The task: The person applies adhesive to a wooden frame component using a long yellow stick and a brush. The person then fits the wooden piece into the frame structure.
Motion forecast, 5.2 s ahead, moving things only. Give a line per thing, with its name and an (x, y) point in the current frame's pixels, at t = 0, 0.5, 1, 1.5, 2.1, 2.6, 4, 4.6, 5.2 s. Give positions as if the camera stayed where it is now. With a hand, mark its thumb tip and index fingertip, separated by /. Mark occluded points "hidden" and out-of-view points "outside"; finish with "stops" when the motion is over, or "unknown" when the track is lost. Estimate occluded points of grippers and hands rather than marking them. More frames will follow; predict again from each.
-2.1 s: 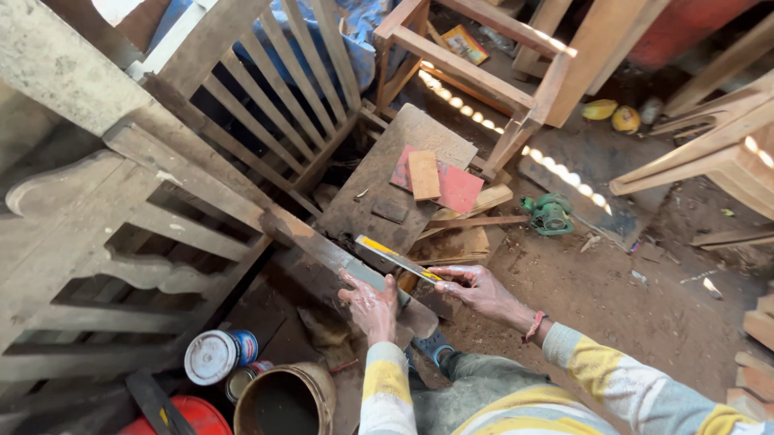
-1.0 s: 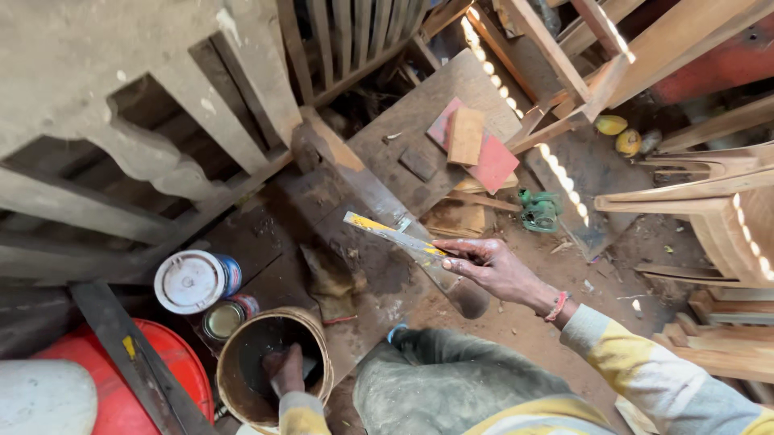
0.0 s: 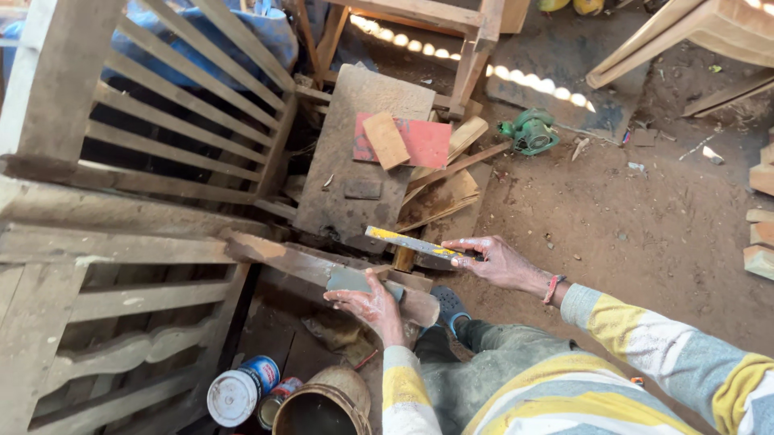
long steel blade with yellow paint: (421, 245) (420, 245) (421, 245) (429, 250) (400, 245) (425, 233) (375, 276) (383, 267) (395, 275)
gray sharpening stone: (360, 284) (370, 292) (382, 294) (380, 294) (384, 288) (386, 316) stops
left hand: (369, 271)/(327, 297) (371, 278)/(334, 280) (371, 278)/(340, 274) (402, 296)/(347, 279) (398, 279)/(357, 262) (419, 230)/(416, 216) (370, 270)/(365, 268) (332, 278)/(341, 279) (344, 290)/(344, 282)
right hand: (454, 265)/(443, 247) (456, 262)/(443, 243) (457, 263)/(446, 246) (461, 270)/(452, 253) (434, 267)/(424, 245) (482, 276)/(458, 250) (453, 279)/(439, 275) outside/(553, 416) outside

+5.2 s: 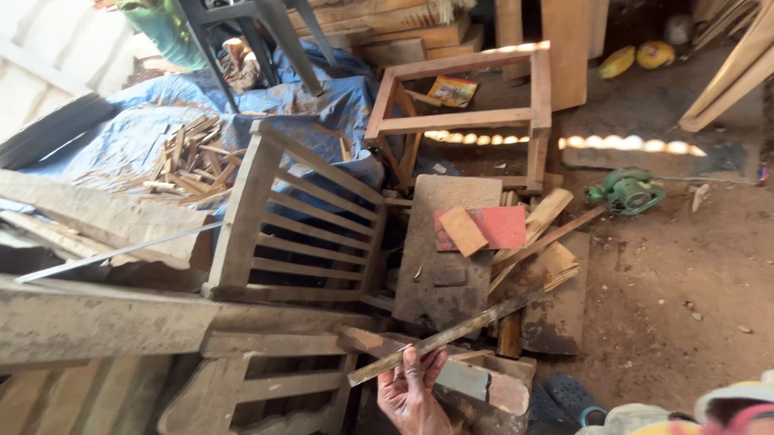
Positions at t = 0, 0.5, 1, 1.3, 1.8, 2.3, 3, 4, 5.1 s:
long steel blade with yellow paint: (445, 337) (417, 349) (442, 340) (434, 345) (440, 336) (456, 356) (451, 366) (466, 366) (448, 356)
left hand: (405, 354)/(405, 349) (396, 360)/(399, 352) (421, 339)/(423, 333) (404, 339)/(401, 336) (410, 341)/(405, 323) (401, 359)/(404, 347) (398, 383)/(397, 386) (440, 372)/(420, 371) (460, 360)/(404, 362)
right hand: (477, 428)/(438, 395) (485, 374)/(442, 333) (511, 357)/(477, 347) (498, 368)/(470, 340) (504, 358)/(478, 340) (520, 374)/(480, 346) (509, 377)/(480, 356) (511, 369)/(488, 359) (495, 358)/(473, 352)

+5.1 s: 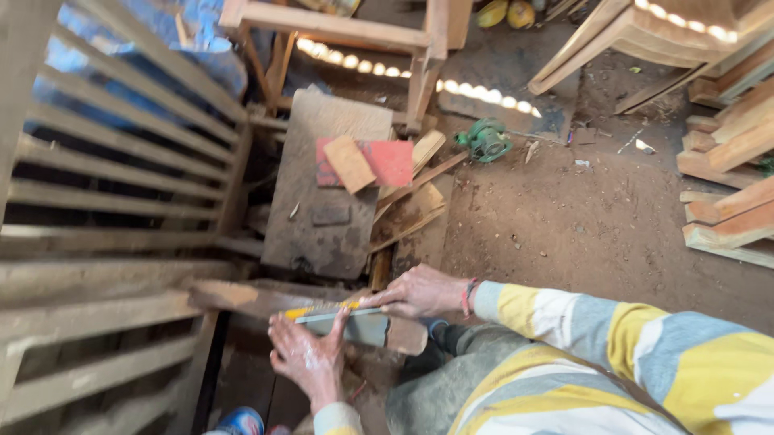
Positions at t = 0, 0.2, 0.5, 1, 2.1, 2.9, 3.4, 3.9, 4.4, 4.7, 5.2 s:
long steel blade with yellow paint: (333, 311) (334, 311) (335, 307) (369, 342) (379, 335) (305, 310) (328, 325) (365, 326) (383, 336) (279, 326) (277, 319)
left hand: (345, 313)/(277, 317) (343, 310)/(273, 315) (340, 308)/(274, 310) (378, 337)/(300, 347) (386, 331)/(305, 333) (301, 325)/(282, 305) (338, 333)/(267, 333) (369, 329)/(297, 331) (382, 327)/(303, 336) (293, 327)/(221, 326) (290, 314)/(223, 316)
right hand: (387, 313)/(364, 307) (384, 312)/(364, 304) (384, 309)/(358, 301) (435, 341)/(406, 336) (444, 337)/(410, 332) (370, 318)/(338, 311) (391, 330)/(358, 327) (437, 336)/(397, 324) (460, 340)/(418, 334) (354, 326)/(324, 322) (353, 314)/(321, 311)

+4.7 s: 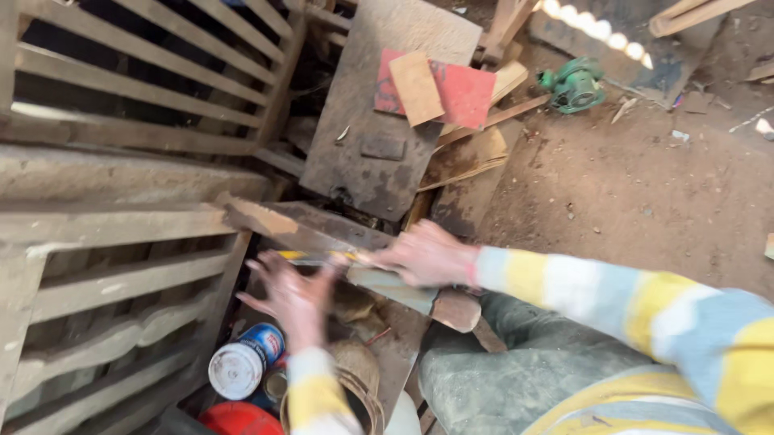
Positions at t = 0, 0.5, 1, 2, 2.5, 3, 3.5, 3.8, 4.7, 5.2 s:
long steel blade with yellow paint: (333, 257) (331, 249) (334, 249) (432, 279) (354, 283) (385, 341) (392, 376) outside outside outside
left hand: (350, 263)/(269, 246) (347, 247)/(269, 234) (349, 262)/(270, 246) (438, 277)/(347, 268) (256, 294)/(266, 271) (291, 358)/(296, 343) (319, 378)/(313, 372) outside outside outside
right hand: (415, 271)/(382, 261) (419, 259)/(382, 249) (416, 263)/(379, 252) (515, 289)/(469, 278) (440, 263)/(413, 292) (500, 321)/(465, 339) (525, 361)/(464, 350) (489, 394)/(443, 396) (340, 370)/(337, 374) outside

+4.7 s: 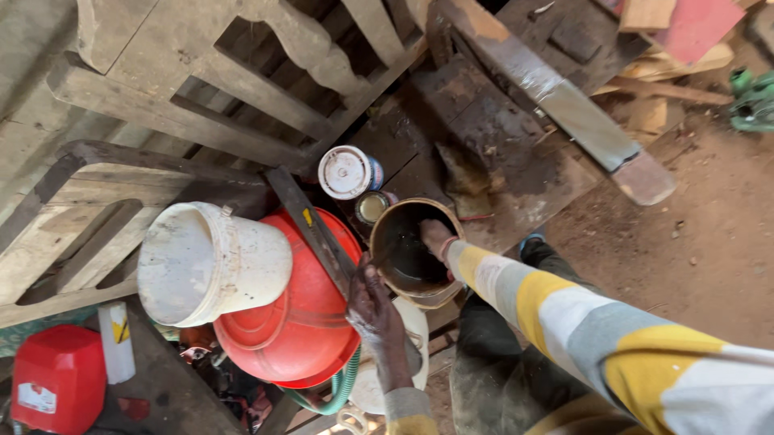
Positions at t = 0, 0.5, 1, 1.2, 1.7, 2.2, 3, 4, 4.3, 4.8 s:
long steel blade with yellow paint: (437, 241) (384, 267) (380, 248) (398, 238) (605, 125) (706, 102) (666, 82) (630, 85) (648, 66) (652, 69)
left hand: (368, 267)/(366, 255) (380, 268)/(376, 259) (374, 262)/(371, 251) (384, 250)/(382, 236) (625, 83)/(606, 60) outside outside (526, 28)/(524, 23) (565, 11)/outside (608, 35)/(599, 13)
right hand: (416, 232)/(410, 235) (373, 256)/(371, 268) (388, 256)/(382, 255) (428, 242)/(416, 240) (622, 153)/(593, 133) (671, 153)/(661, 141) (679, 149)/(657, 107) (719, 138)/(680, 111) (743, 140)/(703, 103) (736, 141)/(698, 103)

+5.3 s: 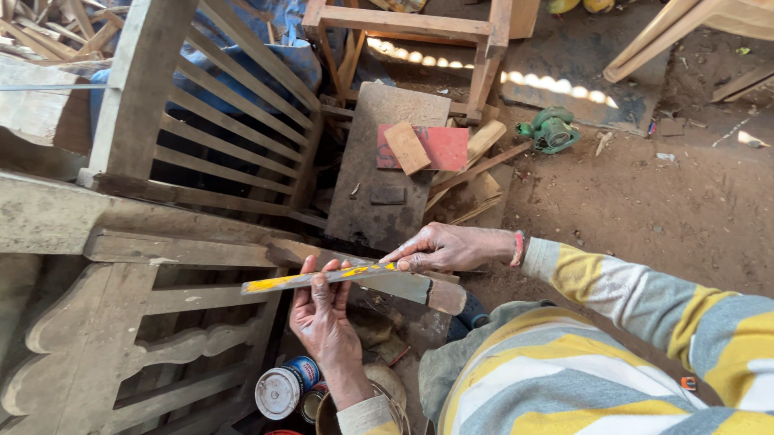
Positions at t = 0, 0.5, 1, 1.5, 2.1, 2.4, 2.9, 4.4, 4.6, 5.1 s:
long steel blade with yellow paint: (329, 277) (316, 291) (315, 287) (328, 268) (339, 261) (363, 263) (345, 273) (335, 277) (338, 273) (337, 269)
left hand: (316, 278)/(311, 259) (278, 301)/(272, 283) (284, 294)/(283, 280) (320, 263)/(320, 257) (323, 254)/(321, 248) (325, 258)/(320, 244) (310, 259)/(308, 263) (324, 255)/(313, 254) (323, 254)/(319, 261) (330, 245)/(332, 266)
right hand: (402, 272)/(382, 266) (422, 281)/(392, 262) (418, 275)/(399, 265) (412, 267)/(399, 261) (432, 277)/(409, 263) (432, 260)/(412, 259) (434, 261)/(418, 263) (428, 264)/(408, 262) stops

